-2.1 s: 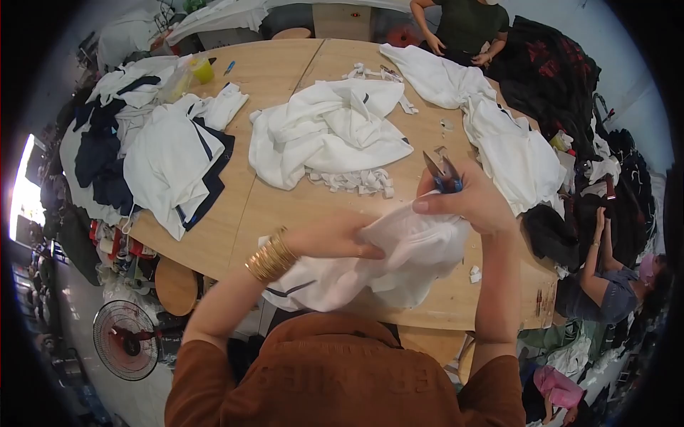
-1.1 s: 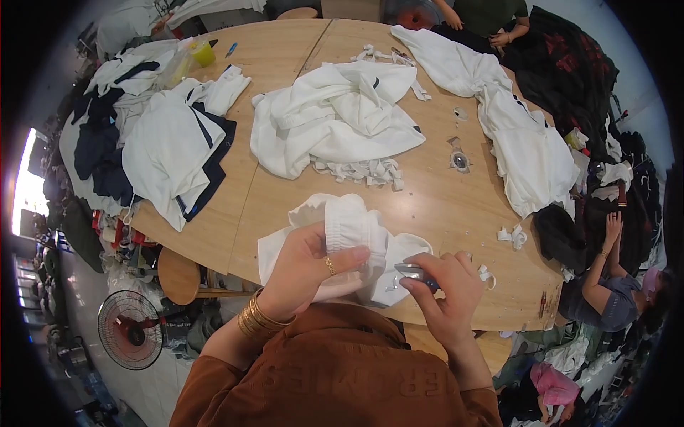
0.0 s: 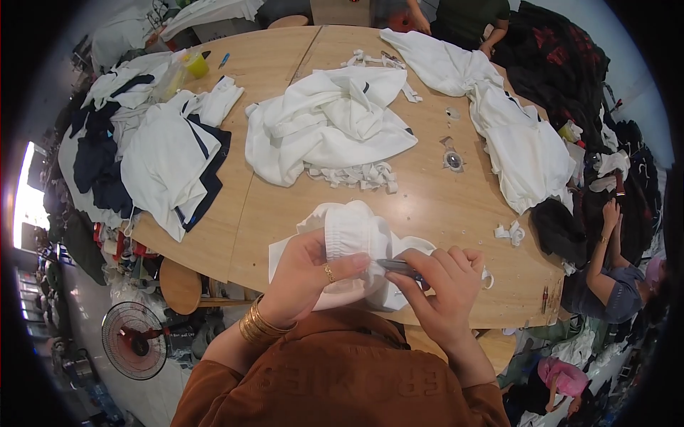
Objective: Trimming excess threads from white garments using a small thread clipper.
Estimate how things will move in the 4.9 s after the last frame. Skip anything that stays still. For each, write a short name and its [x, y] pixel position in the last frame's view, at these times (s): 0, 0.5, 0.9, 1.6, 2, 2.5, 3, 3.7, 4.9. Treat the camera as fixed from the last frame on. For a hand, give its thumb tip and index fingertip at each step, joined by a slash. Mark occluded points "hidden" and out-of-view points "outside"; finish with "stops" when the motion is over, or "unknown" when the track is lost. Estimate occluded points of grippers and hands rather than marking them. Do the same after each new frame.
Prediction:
white shorts with navy trim: [356, 243] [356, 250] [361, 251] [362, 258] [369, 261] [364, 261] [406, 260] [374, 242] [353, 251]
blue-handled thread clipper: [403, 269] [418, 282] [418, 265] [432, 271] [458, 245] [418, 256] [475, 231] [537, 189] [382, 248]
left hand: [361, 260]/[368, 238] [368, 247]/[380, 242] [361, 245]/[373, 243] [354, 237]/[366, 232] [361, 242]/[370, 241] [362, 283]/[363, 271] [351, 276]/[344, 265] [237, 197]/[233, 199] [337, 260]/[335, 247]
right hand: [397, 276]/[409, 261] [383, 261]/[389, 251] [385, 259]/[394, 251] [399, 255]/[400, 246] [425, 238]/[425, 237] [397, 247]/[402, 243] [449, 222]/[456, 208] [516, 198]/[514, 197] [352, 252]/[356, 232]

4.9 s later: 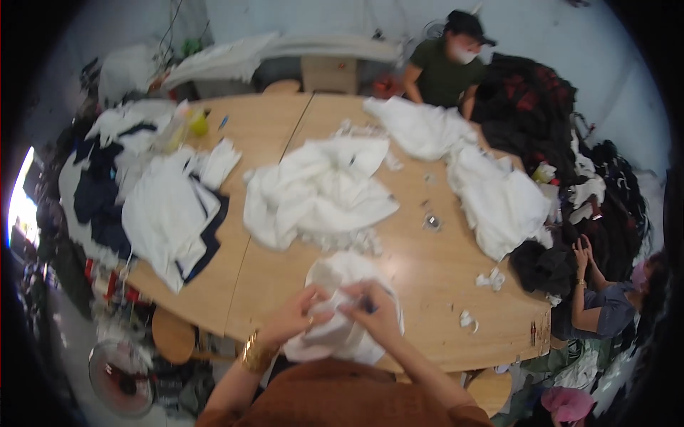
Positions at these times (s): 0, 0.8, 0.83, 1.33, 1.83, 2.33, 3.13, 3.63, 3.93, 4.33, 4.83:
white shorts with navy trim: [342, 307] [362, 300] [362, 297] [364, 298] [365, 297] [343, 314] stops
blue-handled thread clipper: [368, 304] [350, 326] [350, 323] [339, 334] [336, 330] [410, 323] [383, 339] [381, 315] [370, 319] [365, 324] [374, 331]
left hand: [329, 316]/[326, 304] [334, 331]/[331, 312] [333, 330]/[332, 310] [333, 336]/[336, 322] [327, 324]/[329, 313] [327, 321]/[329, 287] [334, 325]/[340, 292] [332, 327]/[337, 291] [330, 329]/[335, 293] [333, 330]/[340, 291] [336, 332]/[346, 290]
right hand: [342, 308]/[345, 291] [343, 324]/[345, 315] [345, 325]/[345, 315] [345, 329]/[342, 320] [340, 327]/[339, 320] [382, 328]/[378, 314] [364, 343]/[361, 339] [367, 330]/[373, 299] [366, 329]/[371, 307] [371, 331]/[372, 314] [375, 341]/[381, 323]

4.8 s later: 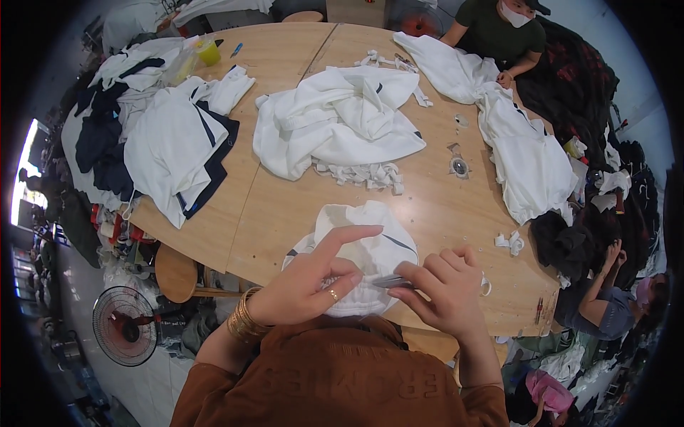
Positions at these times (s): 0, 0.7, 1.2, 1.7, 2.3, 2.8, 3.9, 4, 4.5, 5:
white shorts with navy trim: [361, 258] [360, 259] [365, 255] [368, 255] [374, 255] [403, 261] [387, 255] [383, 253] [368, 256] [369, 256]
blue-handled thread clipper: [395, 282] [388, 283] [406, 274] [401, 271] [438, 270] [392, 266] [527, 278] [475, 277] [418, 283] [421, 290]
left hand: [353, 280]/[369, 229] [356, 279]/[373, 229] [355, 268]/[360, 218] [355, 269]/[362, 224] [359, 265]/[363, 224] [356, 255]/[365, 222] [356, 249]/[360, 212] [359, 251]/[367, 214] [359, 268]/[370, 230] [366, 264]/[370, 223]
right hand: [395, 293]/[405, 273] [391, 290]/[401, 277] [398, 285]/[413, 268] [395, 282]/[409, 265] [407, 270]/[413, 246] [380, 265]/[390, 255] [500, 279]/[505, 273] [440, 274]/[448, 260] [393, 283]/[395, 277] [408, 280]/[416, 259]

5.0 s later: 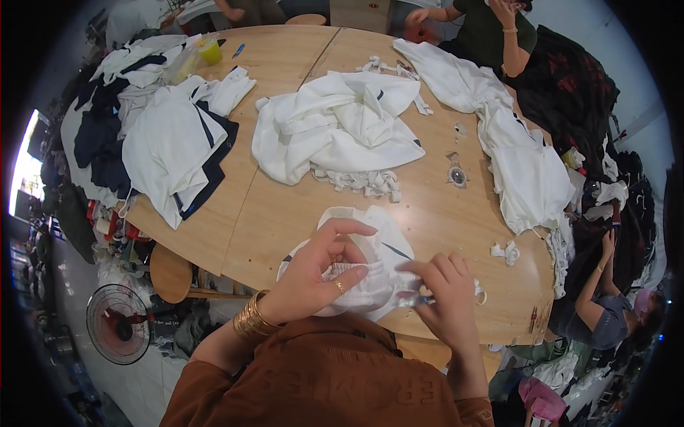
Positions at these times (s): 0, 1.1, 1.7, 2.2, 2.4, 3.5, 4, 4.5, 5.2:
blue-handled thread clipper: [417, 299] [395, 282] [402, 277] [398, 300] [445, 276] [393, 284] [420, 286] [398, 288] [388, 301]
left hand: [362, 273]/[367, 232] [361, 275]/[363, 235] [358, 270]/[361, 232] [361, 274]/[359, 232] [357, 277]/[353, 232] [358, 278]/[354, 229] unknown
right hand: [403, 289]/[412, 269] [388, 294]/[402, 276] [391, 291]/[407, 270] [383, 284]/[387, 274] [418, 273]/[420, 262] [384, 294]/[400, 276] [407, 284]/[402, 271] [377, 278]/[383, 267] [366, 283]/[376, 270]

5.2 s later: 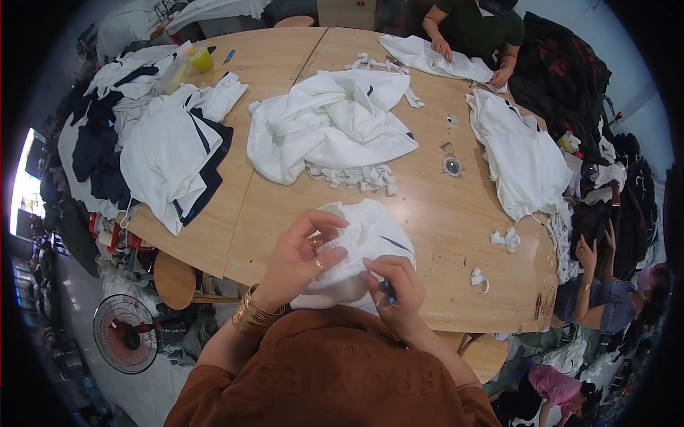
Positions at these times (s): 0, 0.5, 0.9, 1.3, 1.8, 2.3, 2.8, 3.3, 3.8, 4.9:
blue-handled thread clipper: [387, 292] [395, 287] [419, 262] [380, 271] [374, 266] [376, 268] [385, 271] [381, 273] [379, 275] [380, 282]
left hand: [342, 257]/[341, 225] [351, 278]/[357, 266] [341, 263]/[341, 260] [339, 272]/[340, 268] [347, 280]/[347, 276] [349, 288]/[349, 282] [349, 277]/[339, 260] [348, 276]/[340, 253] [349, 279]/[341, 250] [345, 285]/[334, 256]
right hand: [364, 276]/[373, 262] [377, 276]/[375, 273] [390, 267]/[402, 249] [373, 281]/[387, 267] [372, 277]/[384, 263] [375, 277]/[385, 266] [382, 280]/[392, 266] [383, 282]/[391, 268] [379, 286]/[389, 270] [375, 291]/[386, 279]

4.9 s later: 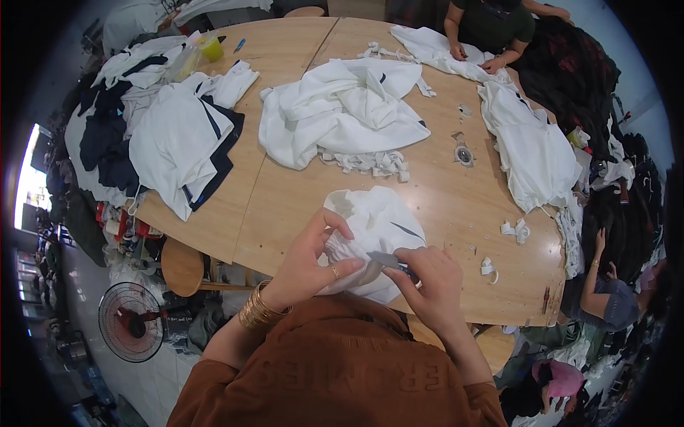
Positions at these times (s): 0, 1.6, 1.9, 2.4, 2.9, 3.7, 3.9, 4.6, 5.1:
white shorts with navy trim: [371, 241] [272, 195] [279, 193] [260, 191] [258, 189] [250, 183] [248, 184] [248, 184] [252, 188]
blue-handled thread clipper: [394, 263] [447, 187] [448, 186] [288, 214] [297, 208] [267, 217] [264, 215] [285, 215] [282, 201]
left hand: [359, 265]/[348, 235] [219, 168]/[228, 173] [228, 163]/[239, 171] [247, 189]/[263, 180] [243, 196]/[254, 170] [234, 202]/[256, 161] [233, 201]/[259, 165] [233, 195]/[256, 161] [243, 178]/[255, 148]
right hand: [389, 272]/[400, 260] [431, 175]/[434, 186] [434, 173]/[435, 183] [276, 205]/[270, 189] [277, 210]/[276, 197] [264, 226]/[271, 207] [260, 226]/[268, 206] [259, 216]/[273, 196] [257, 204]/[265, 200]

